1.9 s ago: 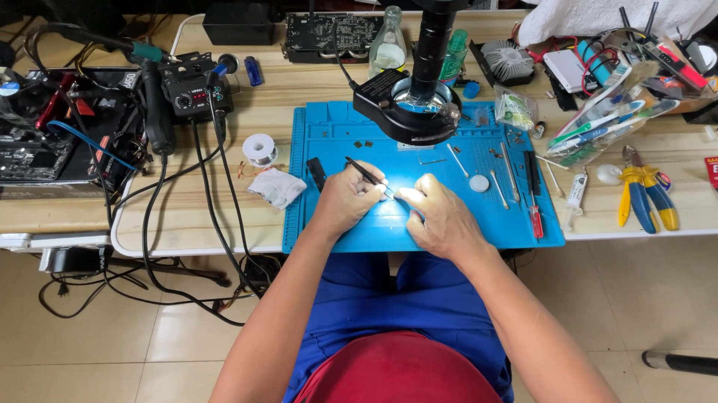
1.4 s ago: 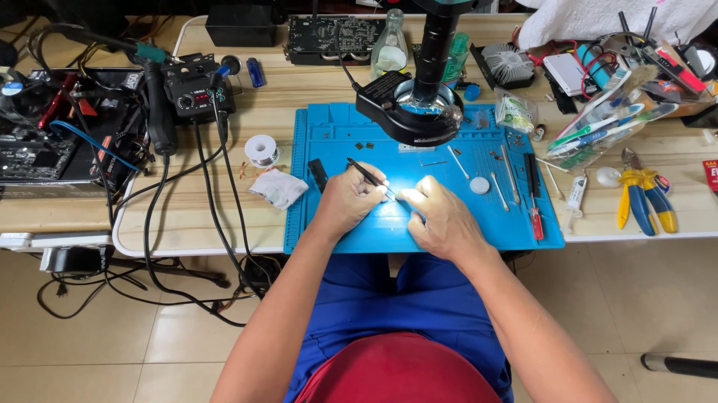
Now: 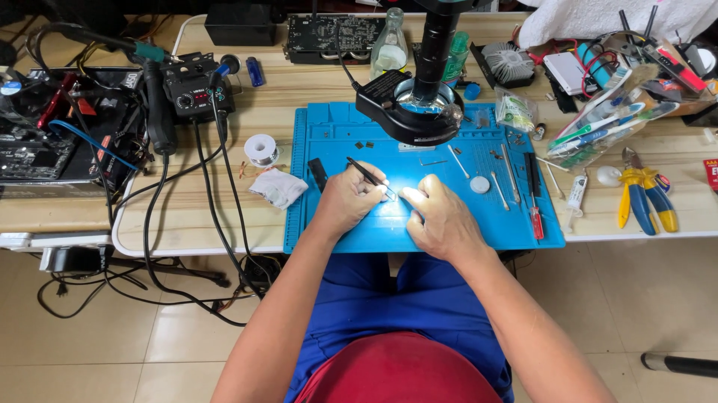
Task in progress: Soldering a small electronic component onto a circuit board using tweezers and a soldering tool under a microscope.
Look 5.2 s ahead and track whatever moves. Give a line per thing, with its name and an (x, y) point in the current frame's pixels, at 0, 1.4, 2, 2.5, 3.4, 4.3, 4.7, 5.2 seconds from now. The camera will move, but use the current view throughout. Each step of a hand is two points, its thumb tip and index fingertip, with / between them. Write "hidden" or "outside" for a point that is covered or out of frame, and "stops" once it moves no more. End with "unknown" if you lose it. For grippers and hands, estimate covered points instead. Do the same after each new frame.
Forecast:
left hand: (378, 193)/(385, 177) (376, 193)/(382, 178) (379, 198)/(384, 185) (378, 192)/(383, 176) (377, 188)/(372, 152) (377, 187)/(374, 158) stops
right hand: (419, 215)/(404, 198) (422, 219)/(405, 197) (420, 219)/(411, 198) (424, 218)/(413, 191) (436, 200)/(427, 185) (415, 217)/(397, 201) (416, 215)/(401, 197) (416, 215)/(406, 200)

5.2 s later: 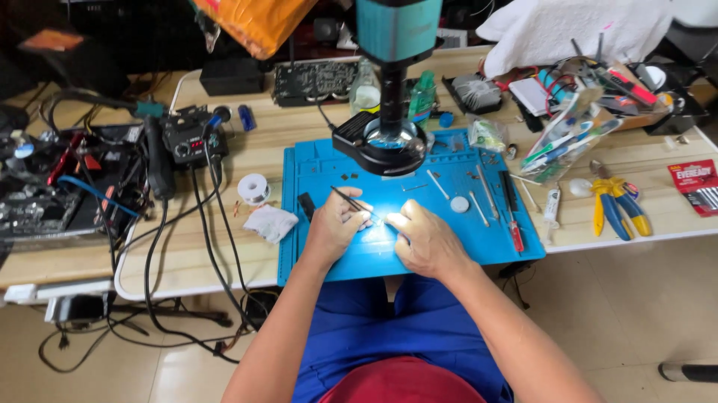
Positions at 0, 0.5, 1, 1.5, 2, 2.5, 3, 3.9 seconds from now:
right hand: (402, 239)/(391, 224) (407, 239)/(400, 234) (406, 242)/(404, 240) (406, 240)/(408, 239) (406, 239)/(405, 237) (404, 242)/(399, 238) (404, 243)/(394, 233) (402, 243)/(390, 229)

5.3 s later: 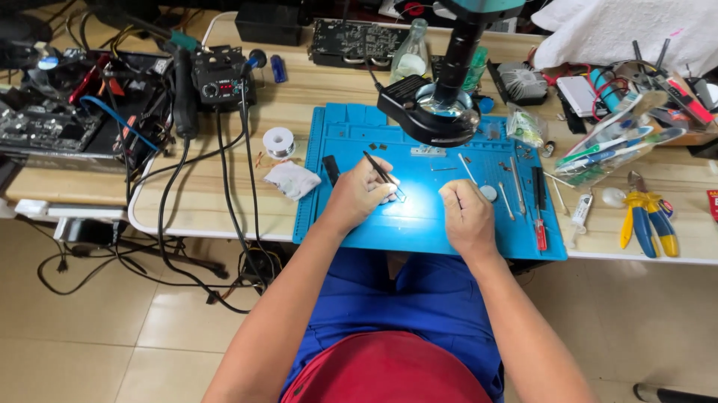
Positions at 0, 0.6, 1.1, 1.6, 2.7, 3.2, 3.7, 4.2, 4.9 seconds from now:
right hand: (445, 186)/(446, 200) (438, 191)/(445, 209) (431, 197)/(424, 193) (425, 209)/(413, 199) (427, 216)/(413, 203) stops

